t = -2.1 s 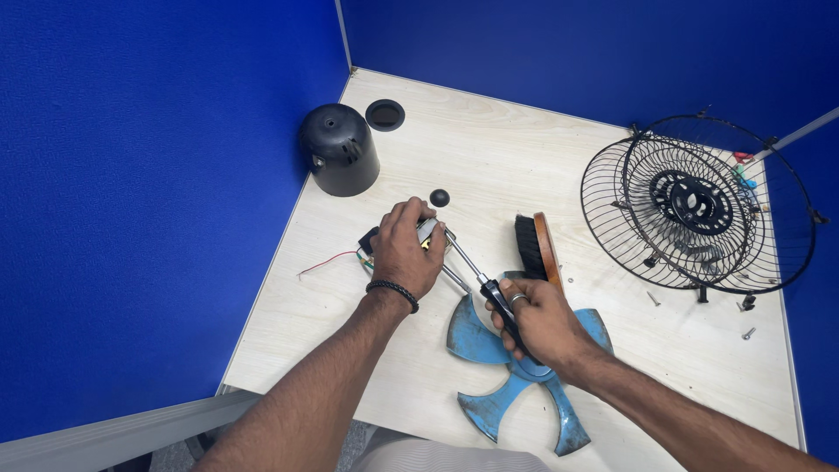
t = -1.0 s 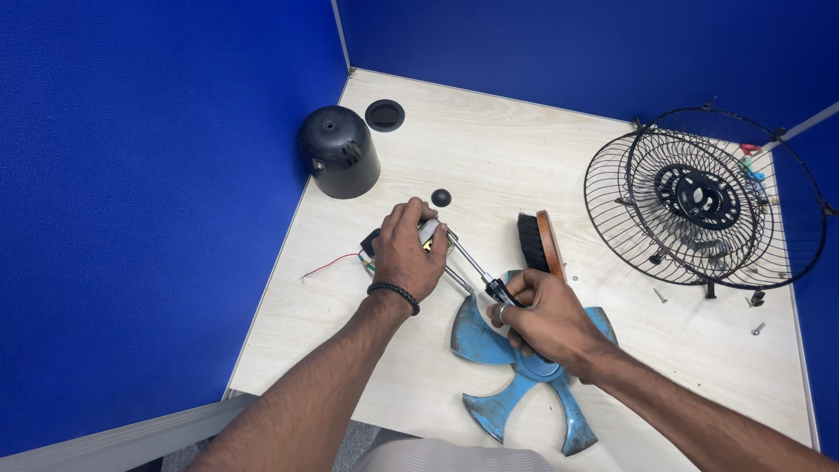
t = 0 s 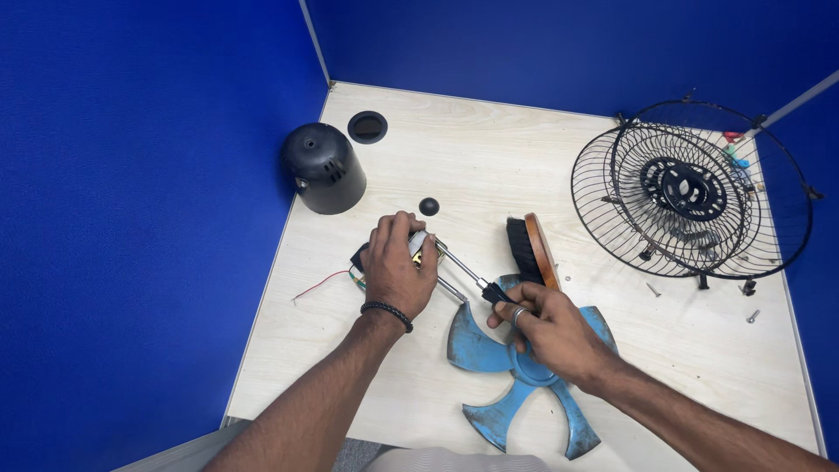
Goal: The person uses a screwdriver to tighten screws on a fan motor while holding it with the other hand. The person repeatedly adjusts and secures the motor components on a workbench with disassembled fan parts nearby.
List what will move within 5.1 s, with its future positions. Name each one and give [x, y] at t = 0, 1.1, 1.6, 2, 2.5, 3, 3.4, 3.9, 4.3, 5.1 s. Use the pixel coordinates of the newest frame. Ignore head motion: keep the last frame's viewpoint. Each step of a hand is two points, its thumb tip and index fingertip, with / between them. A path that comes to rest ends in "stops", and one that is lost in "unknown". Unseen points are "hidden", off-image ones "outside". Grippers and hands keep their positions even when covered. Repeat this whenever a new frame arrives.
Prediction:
right hand: [505, 310]/[498, 321] [493, 313]/[494, 319] [498, 317]/[497, 312] [512, 294]/[497, 314] [516, 310]/[517, 297] [515, 318]/[520, 307] [522, 303]/[515, 304] [523, 298]/[511, 312] [509, 308]/[519, 291] [511, 306]/[498, 317]

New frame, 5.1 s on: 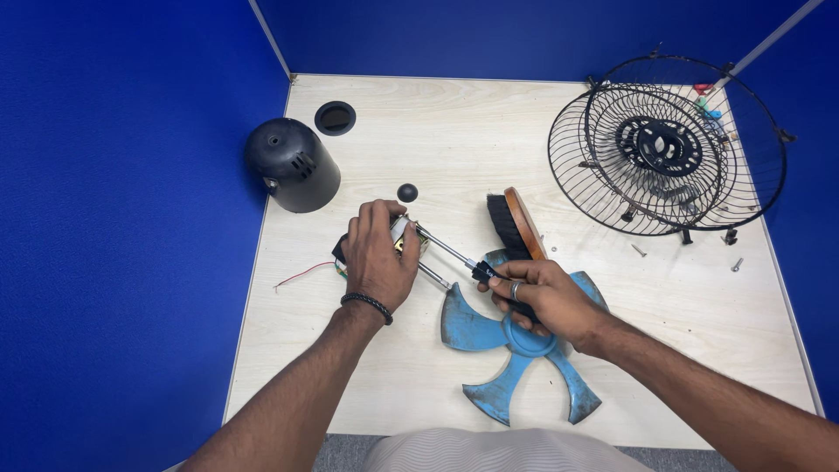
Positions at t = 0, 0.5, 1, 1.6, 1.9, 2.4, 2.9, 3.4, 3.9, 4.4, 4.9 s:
metal fan motor: [385, 241] [400, 241] [406, 228] [393, 246] [398, 252] [388, 250] [388, 251] [391, 261] stops
black-handled screwdriver: [482, 271] [539, 280] [621, 263] [606, 245] stops
silver screw: [541, 237] [541, 237] [541, 237] [541, 237] [541, 236] [540, 235] [539, 233] [432, 246] [414, 261] [415, 257] [410, 253]
left hand: [409, 230]/[401, 214] [431, 249]/[390, 209] [428, 250]/[386, 204] [408, 282]/[392, 220] [403, 292]/[401, 228] [414, 269]/[401, 238] [406, 252]/[398, 239] [410, 243]/[406, 233] [409, 256]/[405, 239] [410, 261]/[405, 243] [407, 265]/[401, 241]
right hand: [495, 283]/[484, 294] [538, 303]/[543, 288] [616, 288]/[626, 272] [588, 261]/[600, 233] [557, 267]/[563, 252] [550, 267]/[538, 245] [547, 245]/[543, 231] [445, 269]/[442, 263] [426, 280]/[421, 272] [434, 269]/[424, 265] [422, 257]/[424, 230]

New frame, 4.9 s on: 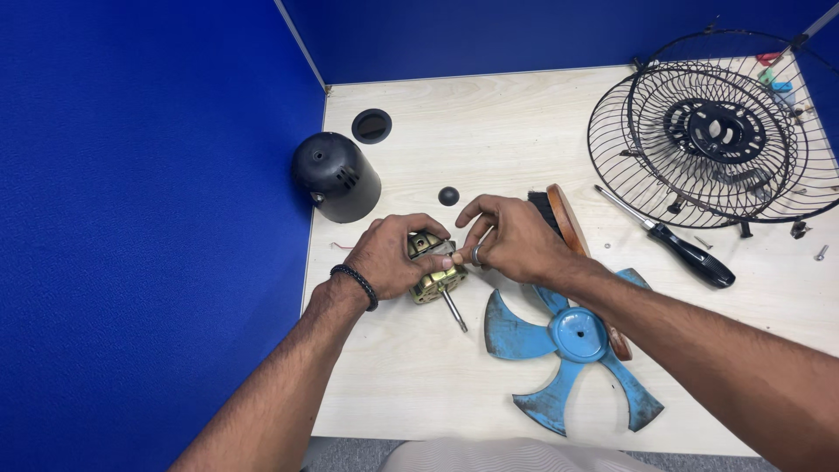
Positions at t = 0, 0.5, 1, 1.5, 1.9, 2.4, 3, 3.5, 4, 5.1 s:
metal fan motor: [433, 266] [437, 253] [437, 255] [432, 248] [433, 249] [431, 252] [426, 253] stops
small metal nut: [607, 245] [607, 245] [607, 245] [600, 237] [595, 230] [589, 223] [440, 247] [433, 240] hidden hidden
left hand: [453, 266]/[445, 242] [458, 259]/[439, 234] [466, 251]/[445, 237] [450, 254]/[434, 221] [447, 254]/[435, 227] [445, 254]/[434, 238] [446, 264]/[425, 226] [443, 266]/[429, 238] [445, 273]/[435, 243] [444, 272]/[431, 245]
right hand: [467, 256]/[468, 229] [462, 244]/[457, 234] [462, 242]/[455, 238] [603, 219]/[602, 205] [609, 241]/[607, 221] [595, 227]/[603, 225] [456, 245]/[452, 247] [447, 238]/[447, 235] [454, 235]/[444, 238] [436, 236]/[445, 240]

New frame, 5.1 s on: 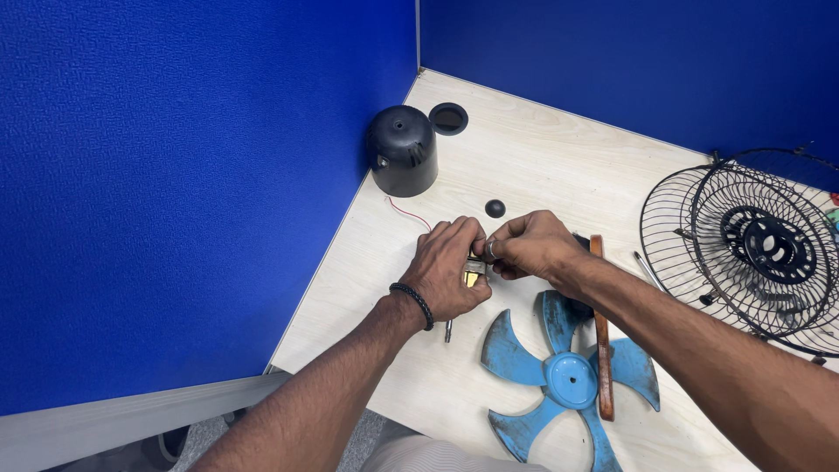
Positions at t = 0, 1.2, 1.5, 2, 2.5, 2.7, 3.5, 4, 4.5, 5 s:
right hand: [484, 251]/[489, 257] [489, 257]/[493, 266] [493, 258]/[490, 262] [495, 254]/[489, 262] [495, 250]/[490, 260] [494, 249]/[489, 256] [502, 256]/[496, 261] [490, 251]/[490, 259] [496, 257]/[489, 259] [493, 260]/[493, 261]

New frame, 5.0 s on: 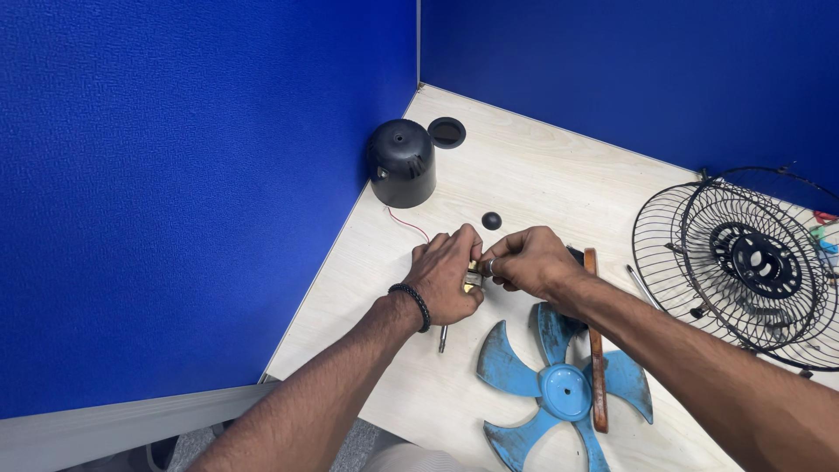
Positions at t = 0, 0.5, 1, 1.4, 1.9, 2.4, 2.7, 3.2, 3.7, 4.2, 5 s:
black-handled screwdriver: [644, 290] [644, 290] [644, 290] [644, 290] [644, 290] [644, 290] [644, 290] [644, 290] [644, 290] [644, 290] [660, 331]
right hand: [488, 270]/[488, 271] [488, 266]/[488, 275] [489, 265]/[486, 275] [491, 264]/[486, 273] [492, 269]/[484, 277] [495, 268]/[486, 276] [502, 268]/[486, 276] [508, 274]/[491, 275] [512, 277]/[493, 277] [505, 276]/[483, 275] [617, 345]/[644, 311]

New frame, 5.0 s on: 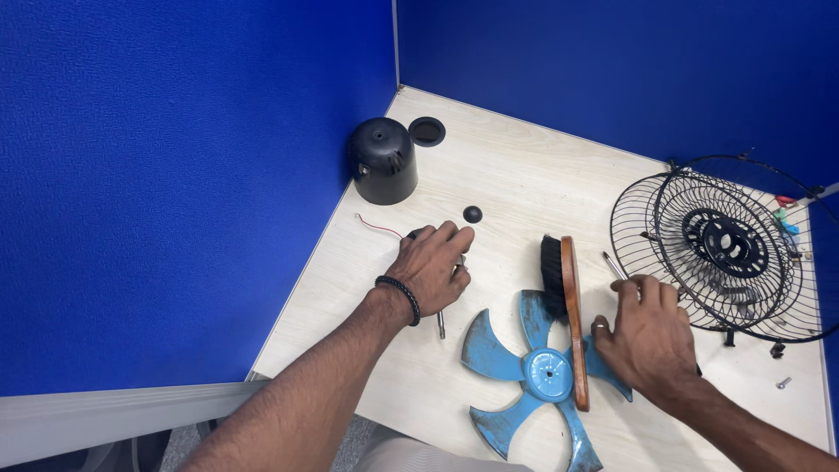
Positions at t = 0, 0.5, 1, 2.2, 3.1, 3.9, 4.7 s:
black-handled screwdriver: [637, 302] [661, 314] [673, 320] [637, 342] [588, 322] [587, 312] [578, 308]
left hand: [456, 273]/[461, 254] [459, 272]/[460, 255] [463, 264]/[461, 247] [457, 248]/[451, 251] [451, 239]/[449, 248] [464, 255]/[454, 250] [465, 257]/[456, 246]
right hand: [600, 325]/[625, 290] [621, 337]/[639, 300] [661, 360]/[629, 302] [518, 348]/[516, 310] [510, 349]/[502, 317] [514, 327]/[519, 314] [516, 339]/[529, 345]

